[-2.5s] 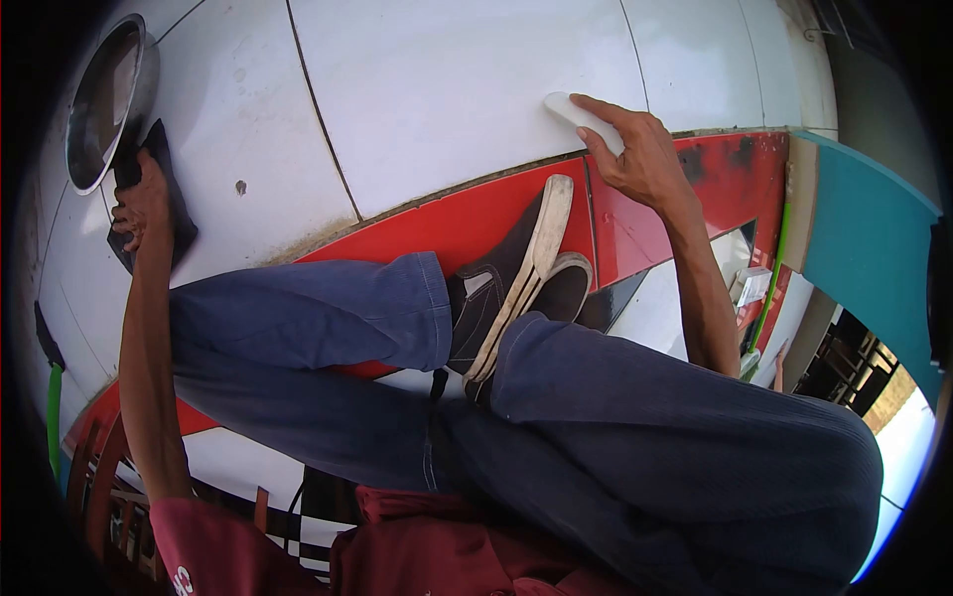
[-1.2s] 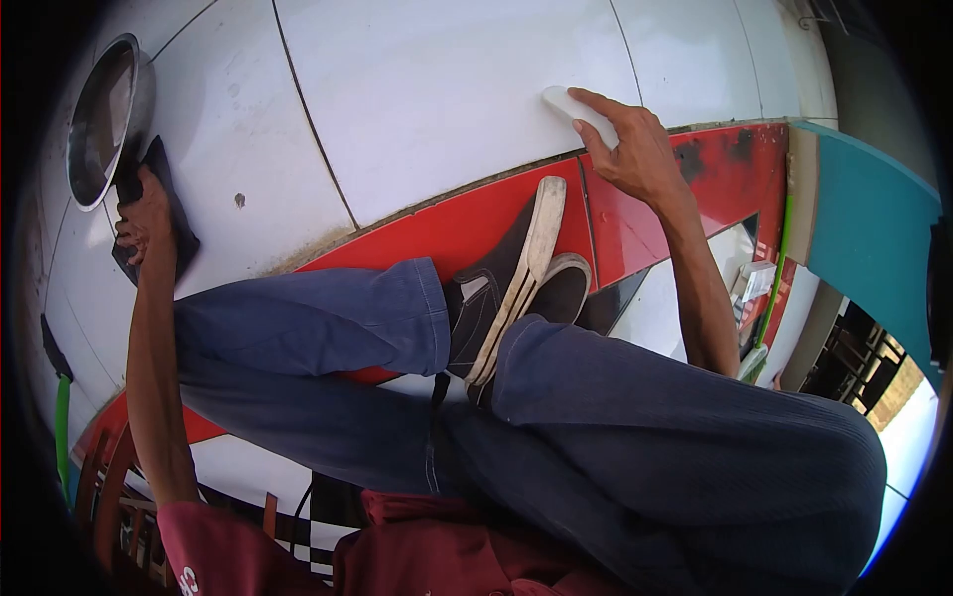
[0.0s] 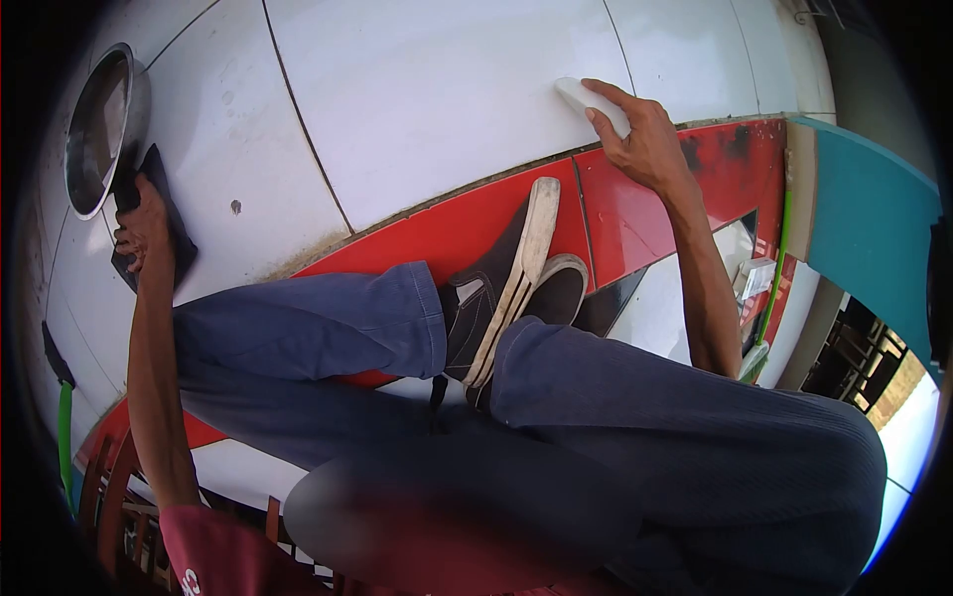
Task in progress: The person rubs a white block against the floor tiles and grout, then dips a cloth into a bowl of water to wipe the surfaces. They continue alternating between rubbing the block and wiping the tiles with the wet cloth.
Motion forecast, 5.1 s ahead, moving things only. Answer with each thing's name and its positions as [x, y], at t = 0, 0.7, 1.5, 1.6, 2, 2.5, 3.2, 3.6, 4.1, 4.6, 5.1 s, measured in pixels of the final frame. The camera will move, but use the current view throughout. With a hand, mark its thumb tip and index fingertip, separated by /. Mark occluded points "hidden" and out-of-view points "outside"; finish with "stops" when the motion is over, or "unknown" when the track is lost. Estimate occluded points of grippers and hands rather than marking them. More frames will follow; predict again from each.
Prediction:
white block: [594, 106] [596, 101] [607, 96] [608, 96] [624, 88] [629, 86] [639, 78] [618, 92] [615, 88] [629, 79] [625, 79]
right hand: [597, 112]/[594, 90] [594, 111]/[594, 86] [603, 105]/[602, 80] [610, 103]/[609, 78] [623, 91]/[623, 68] [630, 88]/[630, 69] [635, 85]/[635, 65] [620, 93]/[623, 72] [617, 89]/[625, 71] [626, 72]/[636, 59] [623, 82]/[631, 68]

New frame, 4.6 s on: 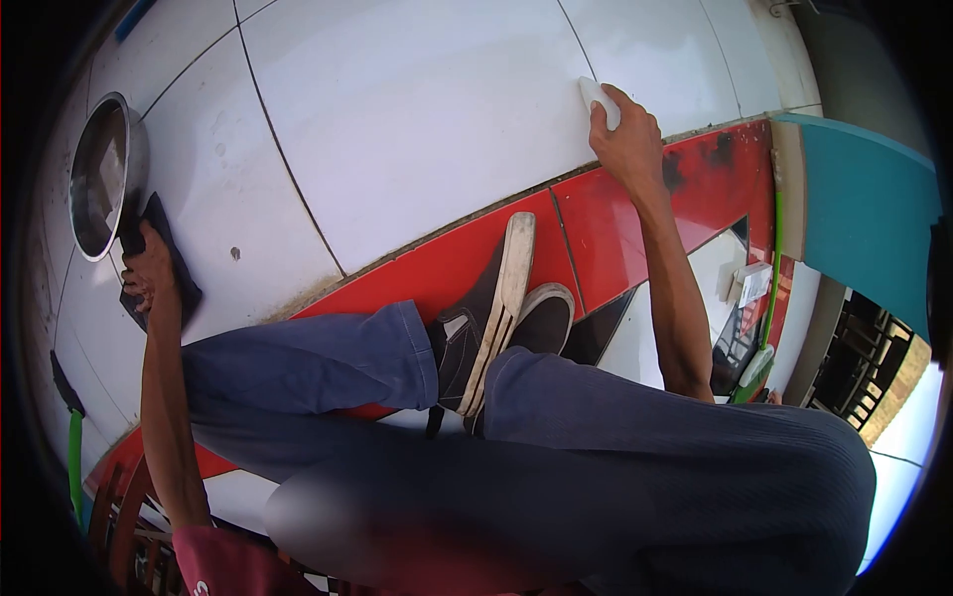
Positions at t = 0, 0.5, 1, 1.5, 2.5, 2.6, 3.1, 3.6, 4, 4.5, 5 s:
white block: [600, 103] [596, 103] [582, 116] [598, 109] [612, 96] [608, 102] [612, 97] [606, 100] [572, 130] [564, 134] [559, 136]
right hand: [595, 97]/[605, 81] [594, 107]/[602, 91] [580, 121]/[583, 98] [598, 109]/[602, 87] [608, 100]/[609, 81] [606, 101]/[606, 81] [607, 102]/[609, 83] [602, 103]/[607, 84] [569, 136]/[568, 113] [561, 142]/[564, 117] [552, 148]/[554, 123]

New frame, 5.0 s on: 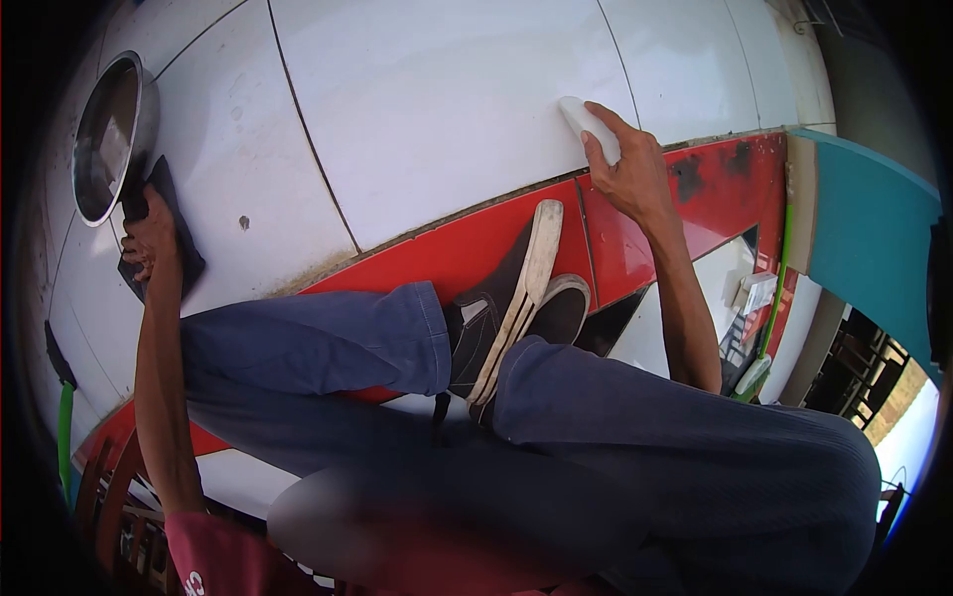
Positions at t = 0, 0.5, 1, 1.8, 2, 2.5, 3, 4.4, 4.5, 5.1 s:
white block: [591, 128] [578, 134] [571, 140] [599, 123] [618, 106] [618, 107] [596, 116] [583, 124] [561, 141] [578, 127]
right hand: [585, 139]/[587, 114] [573, 144]/[573, 115] [570, 150]/[567, 122] [591, 131]/[599, 106] [606, 120]/[612, 99] [612, 114]/[620, 87] [594, 133]/[599, 96] [579, 141]/[580, 104] [566, 156]/[563, 118] [571, 142]/[574, 110]

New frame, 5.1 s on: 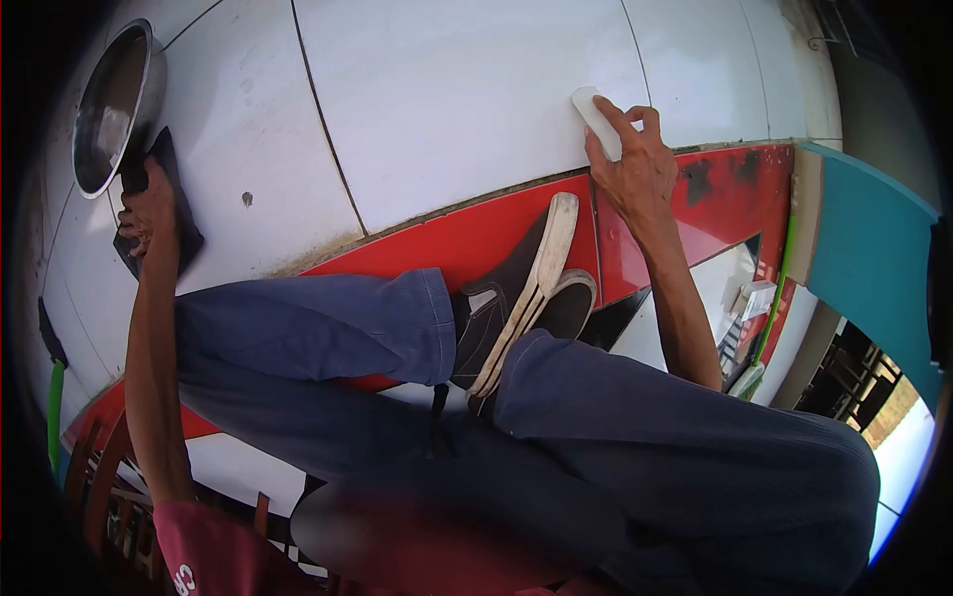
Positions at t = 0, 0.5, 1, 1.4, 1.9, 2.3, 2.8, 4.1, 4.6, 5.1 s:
white block: [597, 122] [598, 128] [598, 127] [605, 128] [601, 129] [641, 107] [646, 106] [609, 124] [606, 127] [592, 124]
right hand: [589, 137]/[594, 106] [591, 142]/[592, 111] [594, 138]/[596, 109] [596, 137]/[599, 107] [598, 137]/[601, 107] [625, 121]/[632, 95] [636, 114]/[644, 90] [603, 135]/[605, 106] [599, 138]/[601, 108] [586, 140]/[589, 109]

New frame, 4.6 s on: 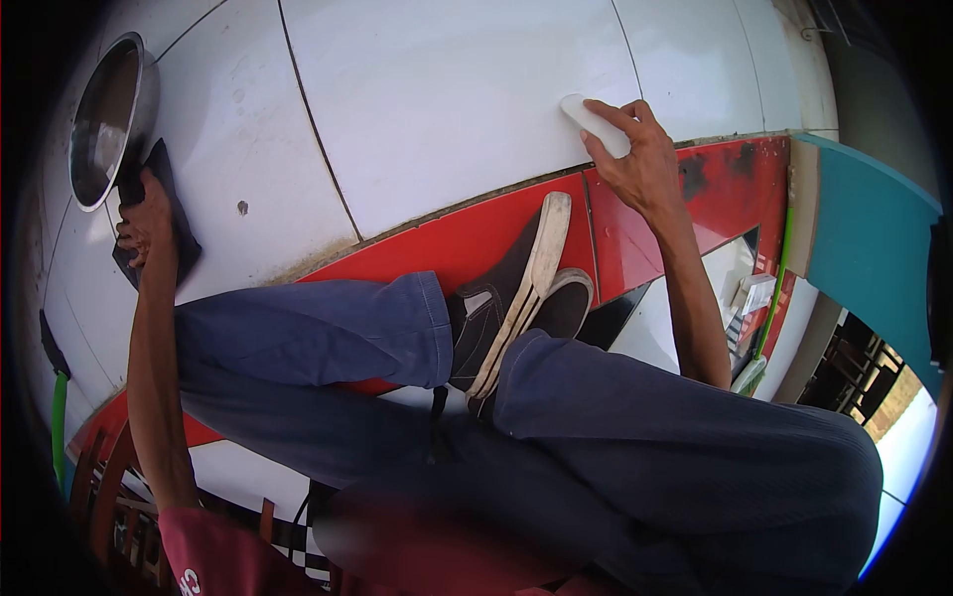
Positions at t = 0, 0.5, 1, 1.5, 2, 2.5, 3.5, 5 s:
white block: [597, 125] [583, 122] [582, 125] [579, 121] [578, 119] [596, 109] [682, 137] [693, 190]
dark cloth: [165, 221] [166, 220] [166, 221] [164, 222] [165, 222] [165, 222] [164, 233] [513, 119]
right hand: [590, 136]/[592, 106] [578, 138]/[579, 107] [577, 137]/[579, 104] [574, 133]/[578, 102] [579, 140]/[585, 110] [596, 129]/[606, 100] [669, 140]/[684, 114] [681, 192]/[697, 167]

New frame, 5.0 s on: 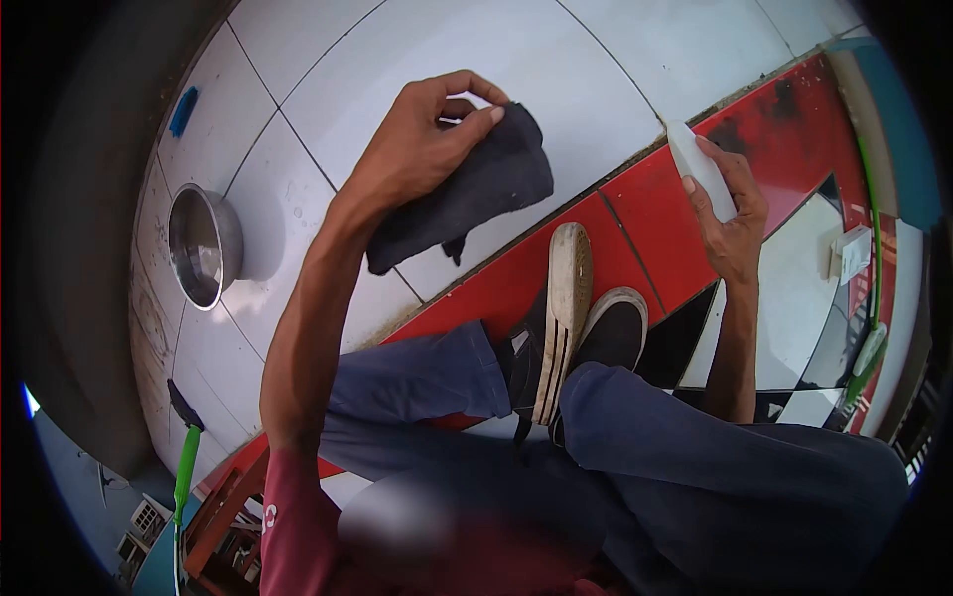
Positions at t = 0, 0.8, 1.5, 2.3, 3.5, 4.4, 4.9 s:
white block: [701, 170] [701, 149] [725, 189] [691, 166] [577, 126] [577, 127] [579, 119]
dark cloth: [469, 186] [394, 288] [559, 78] [267, 308] [274, 308] stops
left hand: [497, 113]/[499, 109] [444, 267]/[432, 264] [631, 66]/[611, 55] [270, 270]/[257, 264] stops
right hand: [689, 178]/[697, 142] [729, 136]/[689, 123] [757, 185]/[719, 160] [709, 156]/[676, 146] [580, 138]/[577, 97] stops

